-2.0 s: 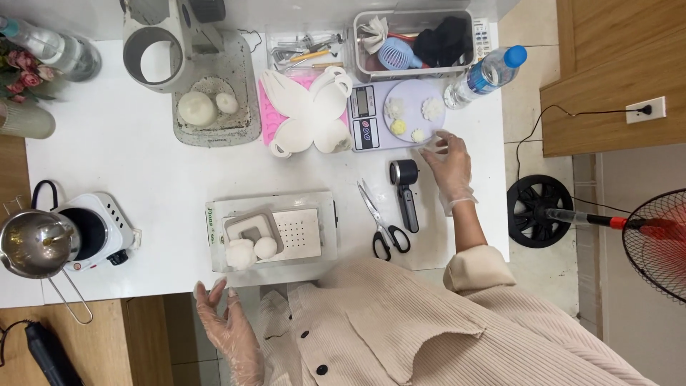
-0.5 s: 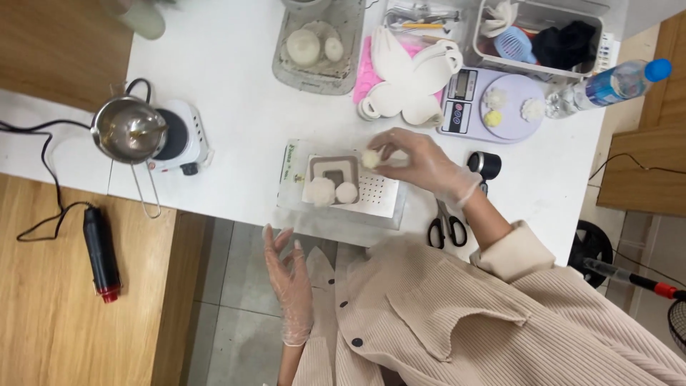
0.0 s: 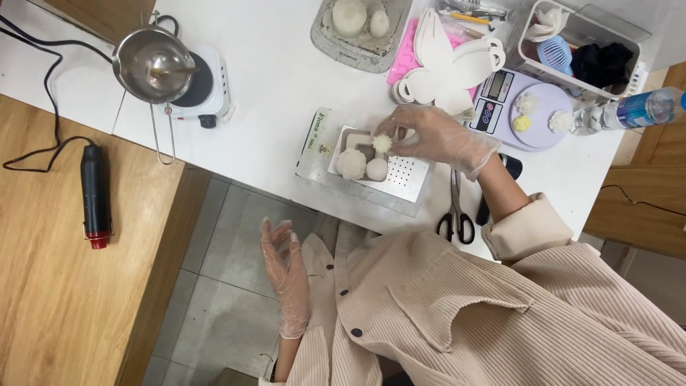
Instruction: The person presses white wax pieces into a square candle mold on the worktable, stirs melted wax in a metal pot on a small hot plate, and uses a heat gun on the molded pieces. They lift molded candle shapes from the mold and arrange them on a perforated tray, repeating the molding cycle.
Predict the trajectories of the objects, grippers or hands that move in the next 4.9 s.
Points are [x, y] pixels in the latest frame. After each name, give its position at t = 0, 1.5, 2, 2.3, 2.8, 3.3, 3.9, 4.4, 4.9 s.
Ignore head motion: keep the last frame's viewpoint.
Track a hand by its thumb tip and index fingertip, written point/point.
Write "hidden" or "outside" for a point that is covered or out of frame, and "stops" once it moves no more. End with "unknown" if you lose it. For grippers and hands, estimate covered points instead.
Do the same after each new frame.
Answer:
small cream wax flower: [382, 143] [378, 147] [377, 150] [371, 139] [345, 137] stops
left hand: [294, 239]/[267, 217] [309, 226]/[287, 198] [313, 230]/[289, 203] [313, 232]/[289, 205] [310, 237]/[286, 208] [312, 236]/[288, 207] [313, 232]/[290, 207] [315, 230]/[292, 206] [321, 224]/[297, 200]
right hand: [390, 156]/[376, 135] [387, 161]/[371, 136] [384, 165]/[374, 142] [380, 155]/[373, 129] [355, 151]/[344, 130] [359, 149]/[342, 132] [364, 146]/[344, 133] [371, 138]/[347, 123] [369, 138]/[357, 122]

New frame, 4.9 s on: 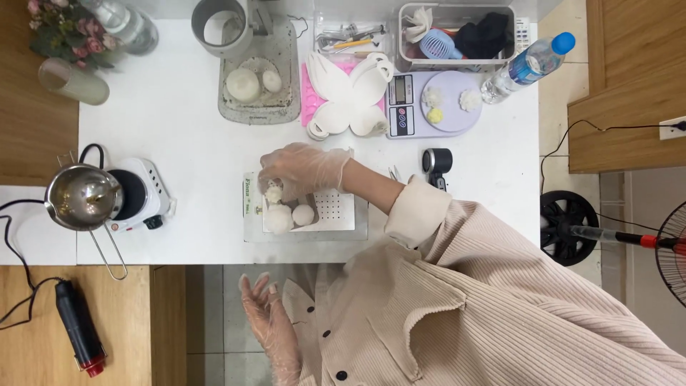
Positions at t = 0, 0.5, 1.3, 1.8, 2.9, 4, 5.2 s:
small cream wax flower: [273, 194] [306, 168] [453, 130] stops
large white wax flower: [469, 101] [469, 101] [469, 101] [473, 106] [311, 191] [286, 213] [287, 203]
left hand: [274, 289]/[245, 276] [275, 294]/[249, 278] [278, 283]/[257, 263] [285, 285]/[260, 265] [278, 298]/[253, 277] [267, 316]/[241, 300] [266, 314]/[239, 296]
right hand: [283, 198]/[267, 188] [317, 183]/[312, 160] [451, 137]/[469, 125] [464, 117]/[491, 100] [317, 208]/[300, 176] [297, 232]/[266, 211] [297, 229]/[269, 196]

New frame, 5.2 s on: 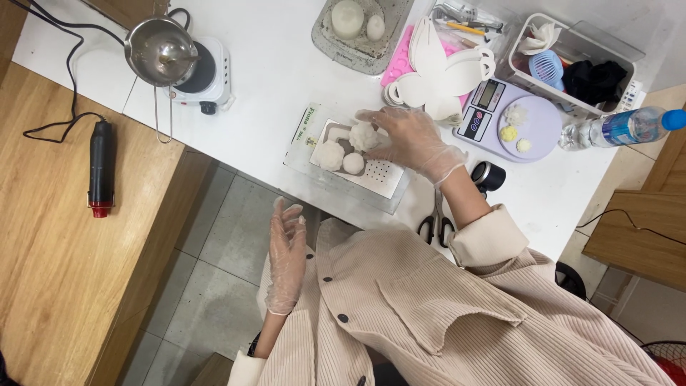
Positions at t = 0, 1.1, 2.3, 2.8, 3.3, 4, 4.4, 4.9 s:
large white wax flower: [363, 135] [367, 132] [367, 125] [375, 125] [386, 127] [422, 137] [419, 141] [427, 135]
left hand: [301, 224]/[282, 198] [295, 192]/[283, 163] [265, 143]/[267, 118] [267, 145]/[272, 122] [281, 152]/[283, 128] [317, 180]/[310, 156] [315, 198]/[305, 173] [247, 177]/[239, 155]
right hand: [367, 161]/[359, 115] [379, 151]/[368, 114] [367, 134]/[390, 113] [362, 134]/[391, 114] [387, 137]/[398, 117] [435, 140]/[429, 126] [433, 139]/[423, 130] [437, 135]/[431, 123]

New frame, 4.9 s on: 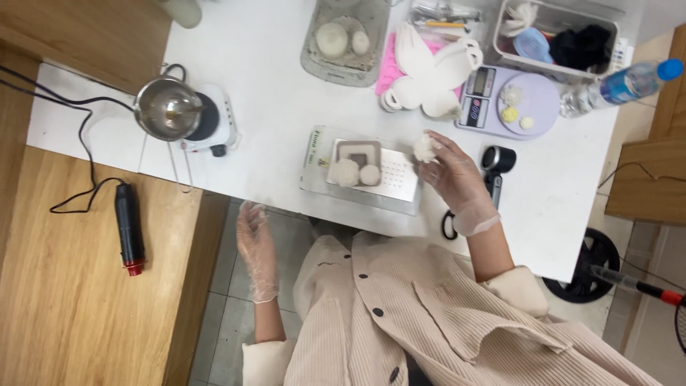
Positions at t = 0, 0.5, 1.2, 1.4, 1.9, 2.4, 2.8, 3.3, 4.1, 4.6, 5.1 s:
large white wax flower: [426, 148] [430, 125] [449, 163] [422, 169] [402, 171] stops
steel melting pot with wire handle: [167, 108] [167, 108] [167, 105] [197, 96] [297, 90] [355, 96] [357, 100] [354, 106] [308, 96] [290, 102] [290, 103]
small gold spoon: [184, 112] [184, 112] [184, 112] [184, 112] [184, 112] [381, 133] [398, 133] [421, 125] [421, 151] [414, 161] [409, 155]
left hand: [263, 220]/[251, 201] [134, 186]/[136, 185] [191, 160]/[194, 176] [212, 162]/[211, 177] [285, 167]/[278, 182] [330, 175]/[321, 190] [330, 178]/[317, 194] [328, 181]/[314, 195] [296, 171]/[287, 184] [283, 173]/[273, 189] [283, 175]/[274, 190]
right hand: [435, 146]/[426, 135] [425, 115]/[420, 108] [431, 164]/[449, 145] [409, 176]/[424, 149] [392, 183]/[402, 145] [376, 147]/[408, 111] [406, 124]/[415, 116] [440, 113]/[427, 114] [447, 136]/[431, 139] [435, 147]/[421, 151] [427, 141]/[416, 145]

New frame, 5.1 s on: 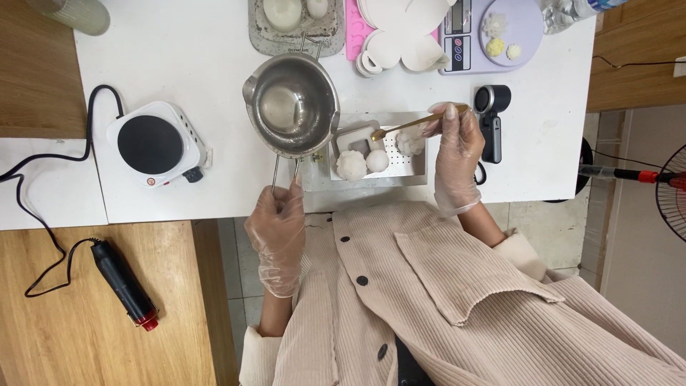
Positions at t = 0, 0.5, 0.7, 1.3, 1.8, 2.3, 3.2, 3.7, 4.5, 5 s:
steel melting pot with wire handle: [293, 105] [291, 106] [290, 106] [294, 109] [300, 110] [328, 110] [234, 109] [160, 138] [231, 119] [136, 147]
small gold spoon: [418, 122] [407, 116] [408, 119] [398, 128] [400, 126] [381, 103] [415, 117] [407, 121] [143, 134] [143, 134]
left hand: [299, 184]/[293, 203] [298, 184]/[293, 203] [298, 184]/[293, 204] [300, 185]/[295, 206] [305, 185]/[299, 207] [322, 187]/[312, 209] [257, 184]/[257, 201] [205, 195]/[213, 214] [260, 191]/[261, 208] [183, 195]/[191, 215]
right hand: [450, 108]/[434, 113] [434, 106]/[420, 110] [431, 110]/[419, 113] [404, 136]/[402, 131] [419, 128]/[415, 123] [407, 90]/[393, 92] [452, 101]/[436, 107] [432, 113]/[420, 113] [388, 96]/[374, 68] [418, 161]/[399, 125]

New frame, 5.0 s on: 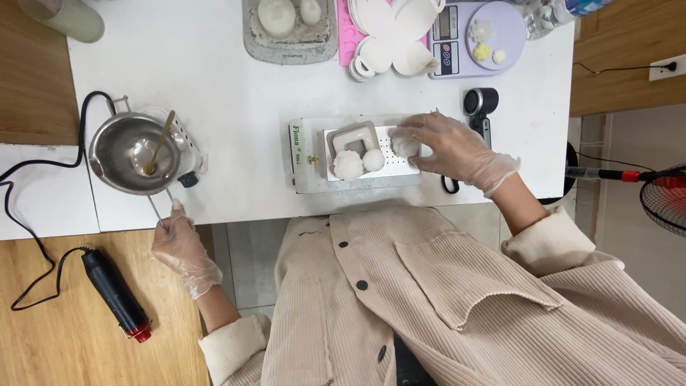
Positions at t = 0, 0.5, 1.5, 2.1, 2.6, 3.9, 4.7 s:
large white wax flower: [405, 143] [390, 125] [368, 133] [372, 133] stops
steel melting pot with wire handle: [134, 153] [111, 155] [120, 153] stops
left hand: [178, 203]/[186, 222] [155, 198]/[165, 218] [156, 202]/[133, 210] [326, 176]/[290, 144] [375, 184]/[346, 135] [391, 175]/[364, 115] [389, 174]/[365, 115]
right hand: [412, 165]/[393, 130] [391, 148]/[384, 106] [376, 129]/[372, 114] [380, 128]/[369, 109] [377, 120]/[374, 103] [387, 151]/[377, 136] [384, 151]/[378, 135]

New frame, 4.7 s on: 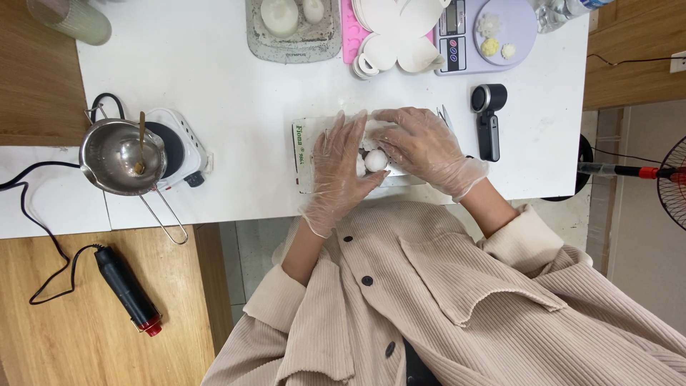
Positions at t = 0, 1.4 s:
left hand: [389, 174]/[362, 116] [352, 185]/[312, 131]
right hand: [382, 151]/[376, 136] [397, 113]/[378, 110]

